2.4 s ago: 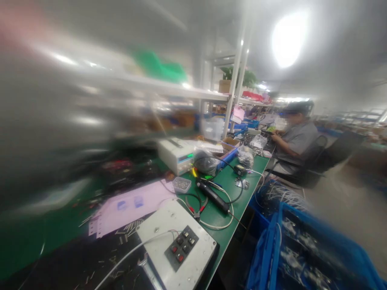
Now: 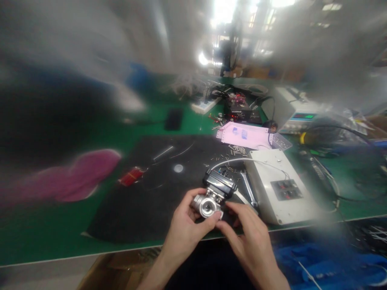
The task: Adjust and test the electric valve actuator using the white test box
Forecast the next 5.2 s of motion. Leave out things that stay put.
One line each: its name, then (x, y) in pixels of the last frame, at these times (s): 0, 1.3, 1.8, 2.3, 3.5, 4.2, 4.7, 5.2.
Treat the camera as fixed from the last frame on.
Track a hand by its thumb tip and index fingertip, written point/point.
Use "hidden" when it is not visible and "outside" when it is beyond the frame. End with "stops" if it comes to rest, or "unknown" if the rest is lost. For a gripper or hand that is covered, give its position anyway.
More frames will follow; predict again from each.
electric valve actuator with steel valve body: (215, 194) (210, 191) (210, 191) (208, 191) (209, 190) (211, 191) (213, 193) (209, 188)
silver combination wrench: (249, 188) (269, 220) (253, 218) (222, 208) (231, 213) (224, 208) (230, 214) (228, 210)
left hand: (218, 212)/(205, 194) (211, 203)/(202, 188) (212, 204)/(204, 191) (209, 206)/(203, 191) (210, 204)/(204, 189) (212, 204)/(205, 190) (215, 207)/(205, 193) (212, 192)/(202, 191)
right hand: (225, 218)/(229, 204) (277, 248)/(274, 235) (258, 245)/(258, 231) (224, 216)/(222, 209) (233, 238)/(233, 223) (220, 221)/(233, 231) (225, 220)/(235, 232) (224, 212)/(232, 224)

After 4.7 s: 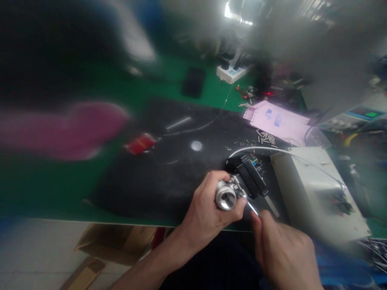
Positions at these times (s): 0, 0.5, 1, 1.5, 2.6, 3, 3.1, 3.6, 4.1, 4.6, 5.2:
electric valve actuator with steel valve body: (239, 184) (237, 178) (235, 179) (234, 180) (226, 175) (226, 176) (222, 175) (221, 184) (219, 183) (222, 184) (216, 183)
silver combination wrench: (254, 209) (251, 204) (262, 216) (282, 205) (233, 182) (234, 181) (228, 167) hidden hidden hidden hidden
left hand: (241, 201)/(229, 182) (242, 184)/(227, 179) (233, 181)/(227, 175) (231, 182)/(226, 175) (230, 183)/(222, 175) (236, 185)/(220, 170) (236, 185)/(220, 171) (232, 183)/(220, 174) (231, 182)/(222, 173) (229, 179)/(220, 173) (226, 179)/(218, 169)
right hand: (253, 219)/(262, 233) (251, 208)/(257, 222) (263, 229)/(267, 216) (304, 207)/(304, 192) (238, 187)/(233, 175) (247, 179)/(246, 163) (237, 165)/(233, 151) (205, 148)/(200, 138) (212, 146)/(205, 133) (206, 141)/(196, 131) (206, 139)/(198, 130)

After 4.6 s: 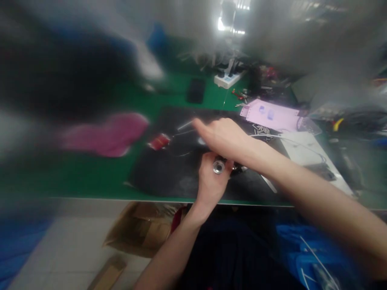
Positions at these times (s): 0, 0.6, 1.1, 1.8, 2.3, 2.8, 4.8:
left hand: (230, 161)/(223, 157) (228, 161)/(221, 155) (232, 160)/(223, 154) (228, 161)/(223, 156) (232, 160)/(224, 156) (231, 160)/(223, 155) (233, 170)/(230, 161)
right hand: (209, 131)/(202, 126) (210, 129)/(203, 124) (222, 127)/(215, 114) (216, 131)/(212, 126) (239, 135)/(238, 125) (209, 129)/(204, 128) (225, 138)/(229, 148)

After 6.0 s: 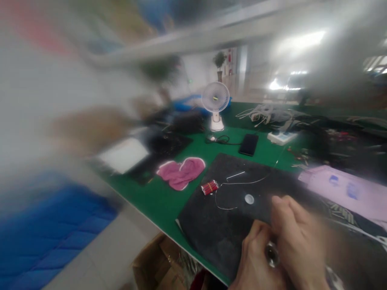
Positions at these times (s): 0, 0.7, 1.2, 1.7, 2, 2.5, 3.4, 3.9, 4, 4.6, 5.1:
electric valve actuator with steel valve body: (273, 251) (276, 242) (296, 249) (293, 244) (294, 244) (298, 252) (299, 253) (300, 254) (300, 254) (304, 256) outside
left hand: (288, 259)/(286, 245) (288, 243)/(285, 235) (294, 244)/(283, 230) (297, 245)/(281, 229) (294, 245)/(283, 231) (308, 267)/(288, 238) (306, 268)/(289, 238) (305, 266)/(289, 238) (305, 267)/(289, 238) (297, 258)/(289, 236) outside
right hand: (276, 198)/(281, 226) (337, 195)/(321, 221) outside outside outside outside outside outside outside outside outside

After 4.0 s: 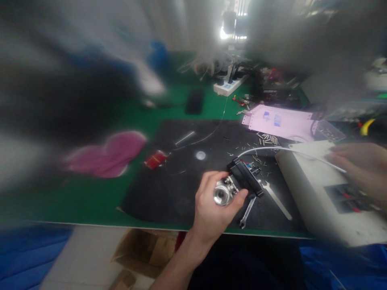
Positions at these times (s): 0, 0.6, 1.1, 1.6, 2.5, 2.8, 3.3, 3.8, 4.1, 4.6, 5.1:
electric valve actuator with steel valve body: (238, 184) (238, 185) (293, 215) (288, 208) (278, 196) (267, 186) (263, 188) (260, 182) (262, 182) (263, 182) (260, 184)
silver combination wrench: (248, 211) (248, 211) (248, 211) (247, 198) (224, 187) (220, 140) (216, 140) stops
left hand: (241, 191)/(230, 176) (233, 189)/(227, 175) (273, 253)/(258, 200) (240, 208)/(243, 205) (224, 190)/(220, 193) (225, 142)/(223, 142) (256, 212)/(267, 160) (266, 214)/(266, 161) (265, 212)/(266, 160) (272, 219)/(262, 161) (263, 217)/(263, 163)
right hand: (333, 162)/(338, 153) (285, 225)/(288, 208) (296, 218)/(322, 185) unknown

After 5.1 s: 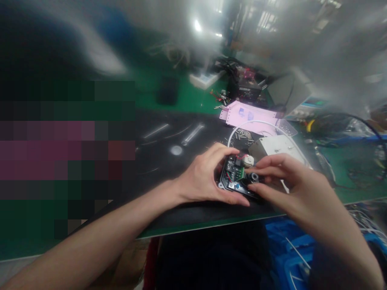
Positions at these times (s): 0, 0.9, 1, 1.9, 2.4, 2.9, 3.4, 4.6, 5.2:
electric valve actuator with steel valve body: (239, 175) (240, 174) (240, 175) (240, 174) (241, 172) (242, 162) (242, 164) (241, 166) (241, 161)
left hand: (242, 206)/(242, 155) (242, 204)/(243, 155) (242, 205)/(243, 155) (243, 204)/(243, 155) (250, 195)/(243, 151) (252, 157)/(240, 147) (244, 166)/(238, 146) (242, 173)/(240, 146) (241, 163)/(238, 145)
right hand: (253, 184)/(258, 169) (252, 183)/(265, 173) (251, 185)/(263, 170) (250, 182)/(266, 171) (252, 176)/(260, 162) (250, 150)/(253, 144) (252, 154)/(251, 146) (278, 146)/(279, 136) (293, 150)/(290, 149)

